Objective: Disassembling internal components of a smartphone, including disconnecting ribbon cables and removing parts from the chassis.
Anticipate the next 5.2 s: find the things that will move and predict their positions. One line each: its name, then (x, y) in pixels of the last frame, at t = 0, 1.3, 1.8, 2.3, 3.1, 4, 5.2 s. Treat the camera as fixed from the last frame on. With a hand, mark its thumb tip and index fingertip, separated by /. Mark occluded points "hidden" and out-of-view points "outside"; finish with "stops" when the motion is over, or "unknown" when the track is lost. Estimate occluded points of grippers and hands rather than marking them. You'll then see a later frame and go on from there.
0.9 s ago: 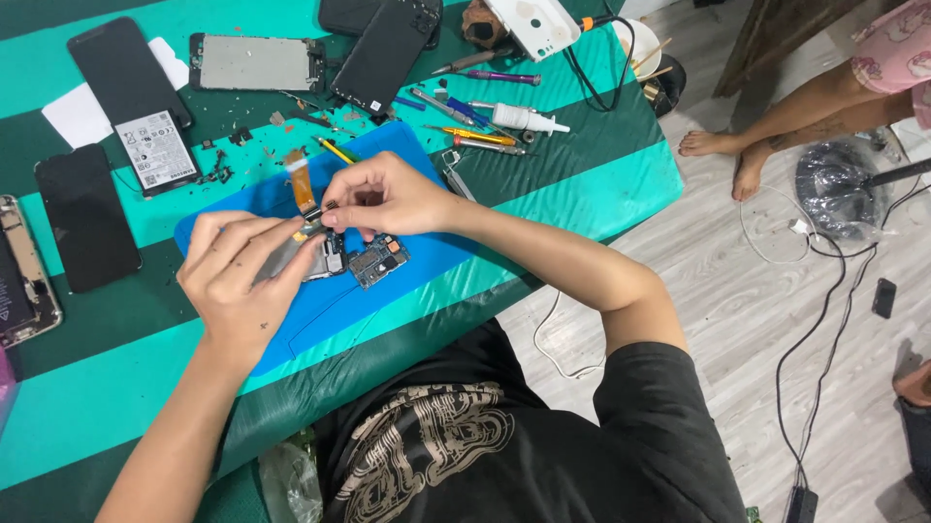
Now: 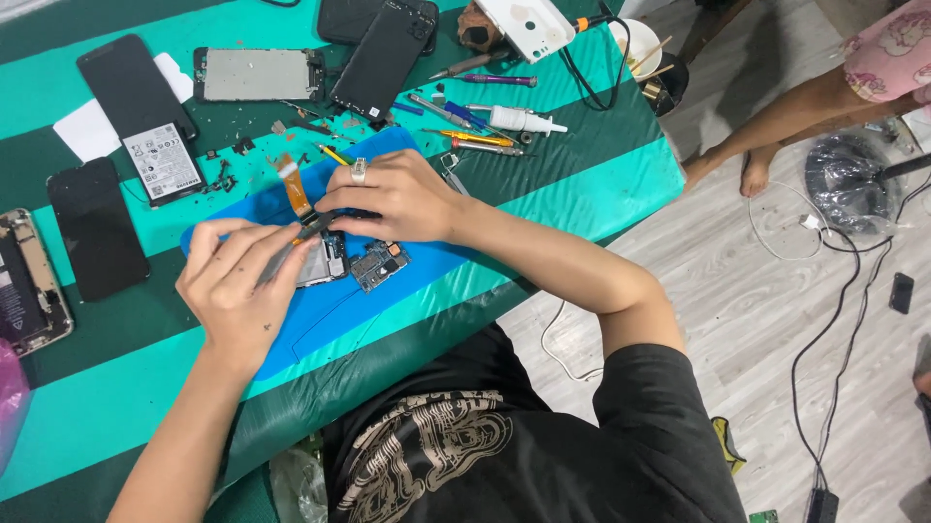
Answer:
right hand: (326, 223)/(318, 209) (323, 220)/(322, 217) (327, 221)/(330, 223) (329, 219)/(330, 221) (331, 218)/(336, 223) (337, 215)/(330, 218) (346, 208)/(338, 206)

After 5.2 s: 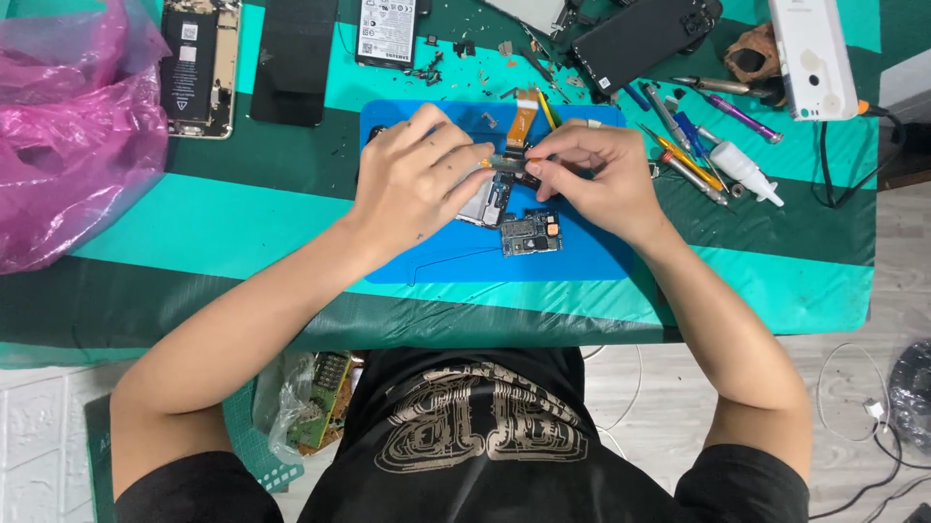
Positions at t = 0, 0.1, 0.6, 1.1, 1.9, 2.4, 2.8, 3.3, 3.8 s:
small circuit board with orange ribbon cable: (514, 154) (512, 156) (509, 154) (510, 153) (520, 159) (517, 152) (496, 159) (510, 152) (452, 94)
left hand: (489, 158)/(489, 152) (491, 161)/(489, 153) (493, 166)/(491, 159) (502, 175)/(493, 158) (502, 176)/(502, 182) (497, 170)/(491, 159) (490, 169)/(469, 178) (487, 154)/(470, 166) (445, 102)/(437, 113)
right hand: (534, 163)/(529, 157) (534, 164)/(528, 157) (533, 155)/(530, 152) (541, 152)/(535, 159) (530, 160)/(530, 165) (527, 158)/(527, 159) (519, 169)/(516, 170) (518, 164)/(512, 158) (537, 146)/(539, 138)

